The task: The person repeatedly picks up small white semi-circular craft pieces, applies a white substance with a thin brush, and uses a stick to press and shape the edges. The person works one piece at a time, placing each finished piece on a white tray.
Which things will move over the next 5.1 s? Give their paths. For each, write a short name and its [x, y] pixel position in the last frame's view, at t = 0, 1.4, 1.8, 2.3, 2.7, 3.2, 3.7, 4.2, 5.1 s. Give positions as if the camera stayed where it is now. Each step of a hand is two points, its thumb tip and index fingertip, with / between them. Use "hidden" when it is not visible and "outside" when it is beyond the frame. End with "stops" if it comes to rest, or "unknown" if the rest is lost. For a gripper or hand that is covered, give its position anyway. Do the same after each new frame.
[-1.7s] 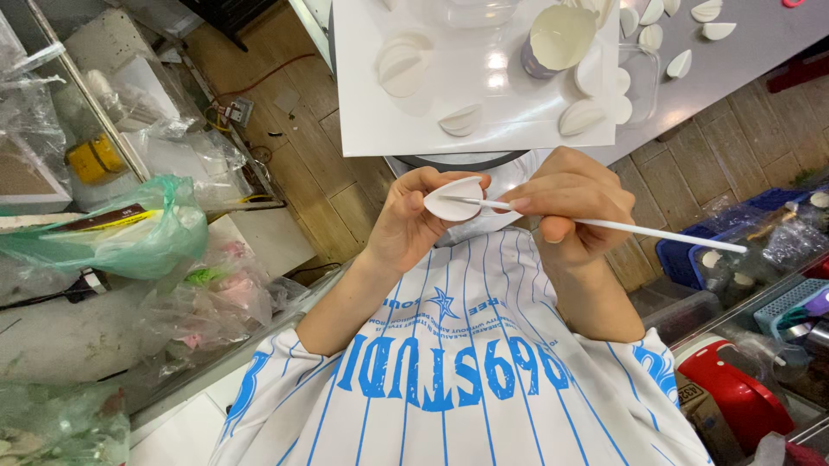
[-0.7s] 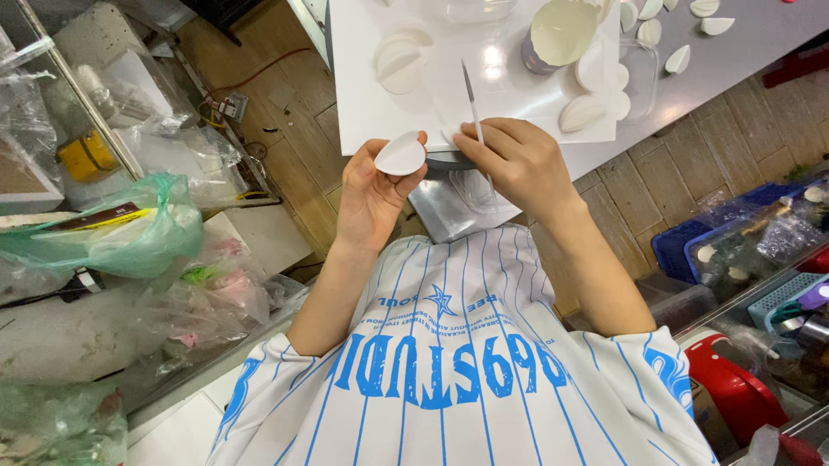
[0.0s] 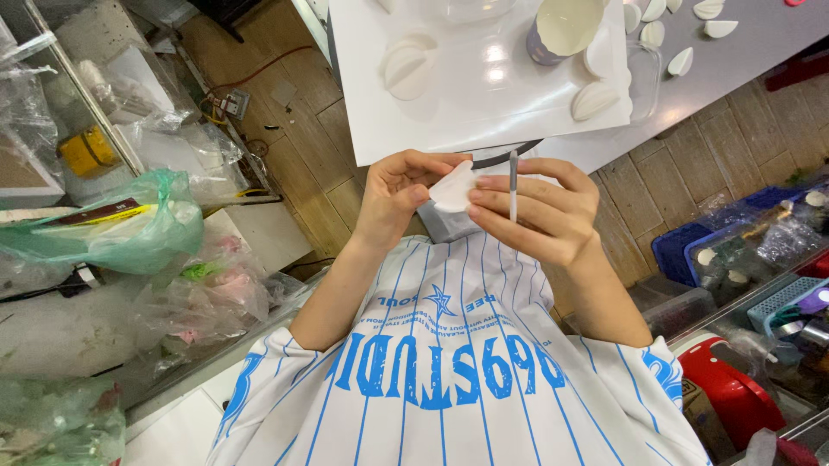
thin white brush: [513, 197] [513, 178] [498, 168] [494, 173] [616, 11] [646, 54] [571, 214] [573, 229] [537, 194]
white semicircular craft piece: [451, 186] [455, 180] [454, 182] [466, 181] [445, 187] [427, 187] [436, 199] [441, 196] [493, 198]
white semicircular craft piece: [408, 79] [408, 79] [408, 79] [408, 79] [408, 79] [408, 79] [408, 79] [408, 79] [398, 105]
left hand: [426, 192]/[445, 170] [445, 185]/[445, 168] [459, 188]/[444, 182] [447, 187]/[450, 174] [431, 187]/[432, 167] [418, 182]/[421, 164] [425, 188]/[436, 172] [433, 187]/[446, 169] [398, 104]/[395, 100]
right hand: [475, 211]/[473, 211] [464, 189]/[466, 182] [453, 196]/[465, 166] [472, 185]/[466, 153] [578, 8]/[583, 7] [606, 25]/[597, 32] [555, 224]/[529, 192] [534, 244]/[502, 210] [505, 195]/[514, 182]

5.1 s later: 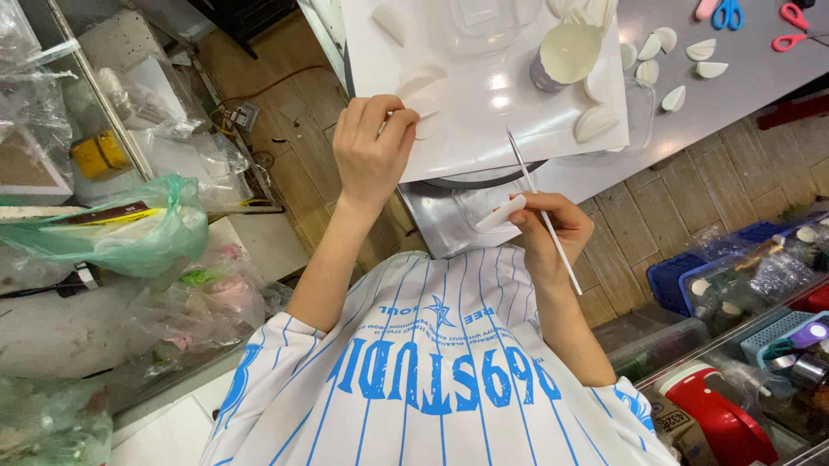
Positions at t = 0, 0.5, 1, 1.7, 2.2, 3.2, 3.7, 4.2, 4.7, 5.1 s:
thin white brush: [543, 212] [540, 201] [537, 199] [525, 204] [506, 204] [531, 203] [537, 196] [543, 150] [526, 169] [488, 149]
white semicircular craft piece: [500, 214] [485, 187] [485, 187] [479, 198] [467, 200] [490, 220] [486, 202] [465, 76] stops
white semicircular craft piece: [420, 119] [467, 175] [471, 182] hidden hidden hidden hidden hidden hidden hidden
white semicircular craft piece: hidden [429, 109] [429, 109] [429, 109] [429, 109] [429, 109] [429, 109] [434, 113] [443, 122] [443, 140]
left hand: [415, 119]/[412, 114] [458, 185]/[444, 195] [463, 192]/[448, 203] [458, 194]/[455, 174] [467, 201]/[458, 188] [481, 239]/[480, 197] [440, 160]/[449, 138] [427, 132]/[424, 111] [428, 122]/[420, 95] [425, 131]/[435, 98]
right hand: [512, 211]/[521, 199] [494, 193]/[507, 184] [490, 186]/[503, 175] [477, 202]/[494, 196] [458, 229]/[478, 199] [496, 210]/[498, 196] [500, 202]/[500, 186] [515, 141]/[517, 134] [497, 160]/[501, 152] [456, 159]/[470, 137]

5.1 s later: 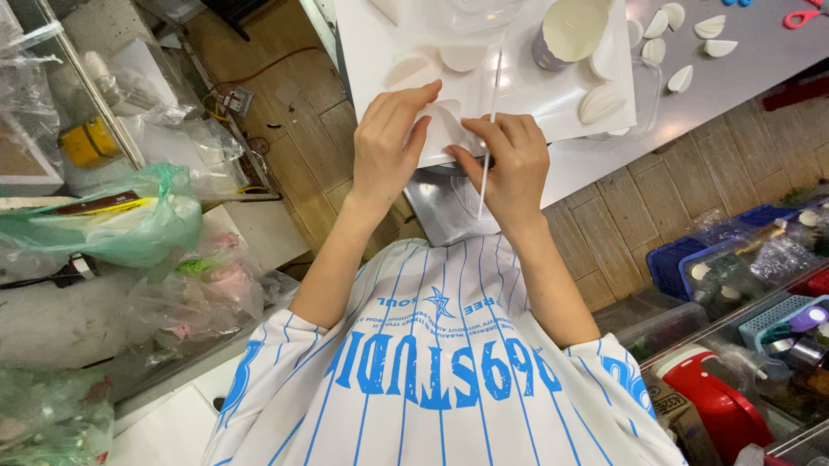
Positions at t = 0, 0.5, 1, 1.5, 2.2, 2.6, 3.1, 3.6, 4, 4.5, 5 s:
thin white brush: [490, 136] [489, 103] [508, 136] [504, 150] [500, 176] [515, 186] [525, 178] [548, 164] [541, 175] [516, 201] [504, 207]
white semicircular craft piece: [444, 127] [438, 119] [455, 142] [455, 145] [469, 195] [456, 191] [474, 192] [497, 182] [491, 198] [476, 196] [474, 195]
left hand: [425, 117]/[435, 82] [438, 122]/[440, 93] [449, 135]/[456, 104] [450, 138]/[454, 101] [436, 187]/[460, 150] [461, 203]/[456, 168] [462, 198]/[460, 183] [480, 209]/[476, 192] [482, 221]/[467, 191] [455, 220]/[455, 175] [455, 217]/[467, 182]
right hand: [457, 146]/[471, 124] [451, 117]/[467, 102] [474, 143]/[481, 127] [476, 145]/[473, 129] [509, 182]/[482, 178] [477, 199]/[483, 188] [491, 186]/[494, 182] [513, 158]/[522, 149] [499, 173]/[510, 164] [456, 211]/[479, 207] [455, 211]/[469, 210]

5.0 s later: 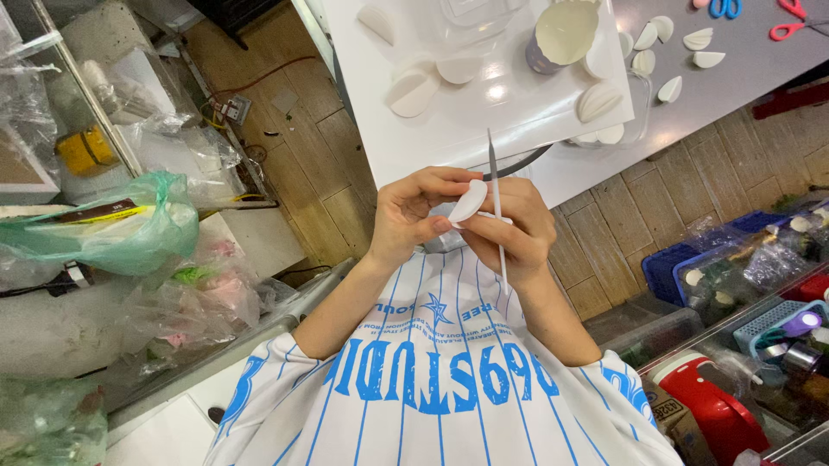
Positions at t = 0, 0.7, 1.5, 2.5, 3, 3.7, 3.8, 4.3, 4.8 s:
thin white brush: [497, 214] [603, 19] [589, 222] [637, 43] [571, 203] [565, 201] [587, 200] [494, 195] [526, 189]
white semicircular craft piece: [468, 202] [422, 184] [456, 202] [459, 191] [454, 192] [455, 187] [456, 191] [455, 217] [475, 203]
left hand: [450, 223]/[461, 189] [397, 190]/[414, 175] [419, 199]/[442, 193] [452, 212]/[440, 155] [444, 207]/[464, 161] [450, 210]/[451, 161] [450, 215]/[446, 164] [451, 240]/[434, 180] [405, 109]/[402, 75]
right hand: [450, 217]/[463, 217] [591, 12]/[594, 24] [553, 245]/[521, 209] [602, 35]/[602, 47] [525, 200]/[511, 186] [532, 202]/[508, 197] [555, 194]/[521, 185] [470, 214]/[478, 206] [488, 200]/[505, 195]

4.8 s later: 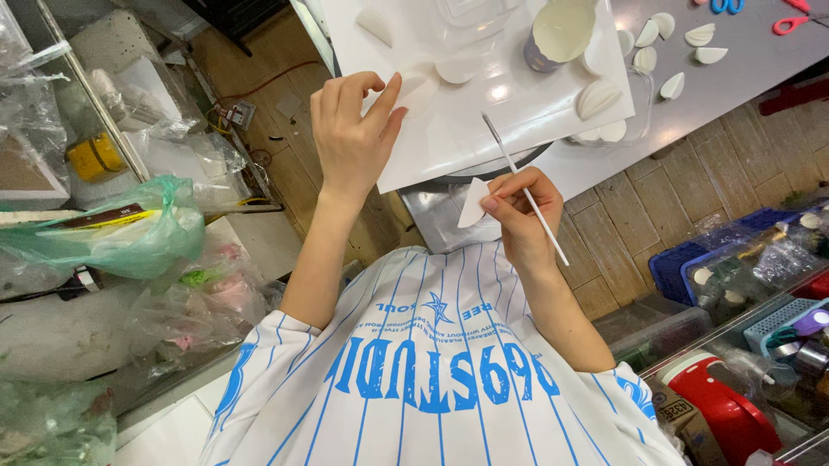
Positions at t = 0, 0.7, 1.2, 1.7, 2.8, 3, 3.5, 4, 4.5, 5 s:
thin white brush: [525, 189] [536, 178] [546, 181] [543, 180] [539, 182] [538, 181] [544, 178] [539, 182] [537, 181] [529, 188]
white semicircular craft piece: [474, 203] [472, 179] [482, 180] [481, 178] [477, 180] [474, 179] [474, 177] [468, 181] [467, 182] [461, 196]
white semicircular craft piece: [412, 96] [439, 137] [435, 134] [431, 133] [429, 127] [438, 130] [463, 169] [460, 175] [461, 177] hidden
left hand: [403, 111]/[400, 78] [430, 130]/[422, 123] [435, 140]/[430, 117] [418, 126]/[422, 113] [416, 131]/[418, 121] [423, 130]/[419, 127] [447, 176]/[444, 173] [446, 188]/[440, 190] [448, 191]/[443, 194] [451, 190]/[442, 161]
right hand: [487, 200]/[503, 195] [487, 181]/[512, 181] [497, 180]/[522, 183] [497, 179]/[520, 183] [492, 182]/[514, 183] [490, 179]/[513, 180] [489, 183]/[515, 183] [481, 186]/[506, 182] [480, 183]/[504, 181] [472, 201]/[496, 200]

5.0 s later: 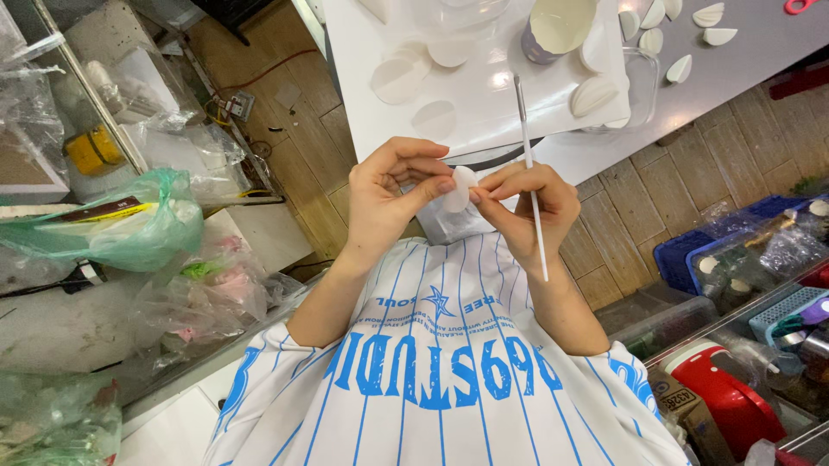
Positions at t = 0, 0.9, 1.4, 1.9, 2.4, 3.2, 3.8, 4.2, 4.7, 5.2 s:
thin white brush: [531, 179] [516, 166] [534, 129] [524, 146] [516, 178] [519, 194] [546, 184] [512, 211] [529, 207] [541, 181]
white semicircular craft piece: [460, 188] [463, 183] [499, 99] stops
white semicircular craft piece: [395, 80] [395, 80] [394, 80] [423, 118] [459, 180] [458, 199] [481, 182] [479, 246] [477, 209] [496, 198]
left hand: [450, 182]/[441, 152] [448, 190]/[454, 176] [394, 97]/[381, 75] [418, 129]/[409, 116] [451, 171]/[448, 132] [433, 179]/[424, 174] [423, 117]/[419, 91] [438, 228]/[464, 213] [462, 207]/[467, 175] [478, 227]/[472, 199]
right hand: [473, 193]/[497, 191] [474, 174]/[486, 174] [496, 122]/[504, 115] [484, 146]/[490, 126] [480, 192]/[480, 174] [479, 210]/[483, 194] [503, 184]/[507, 172] [515, 244]/[497, 231] [494, 214]/[497, 210] [507, 183]/[508, 170]

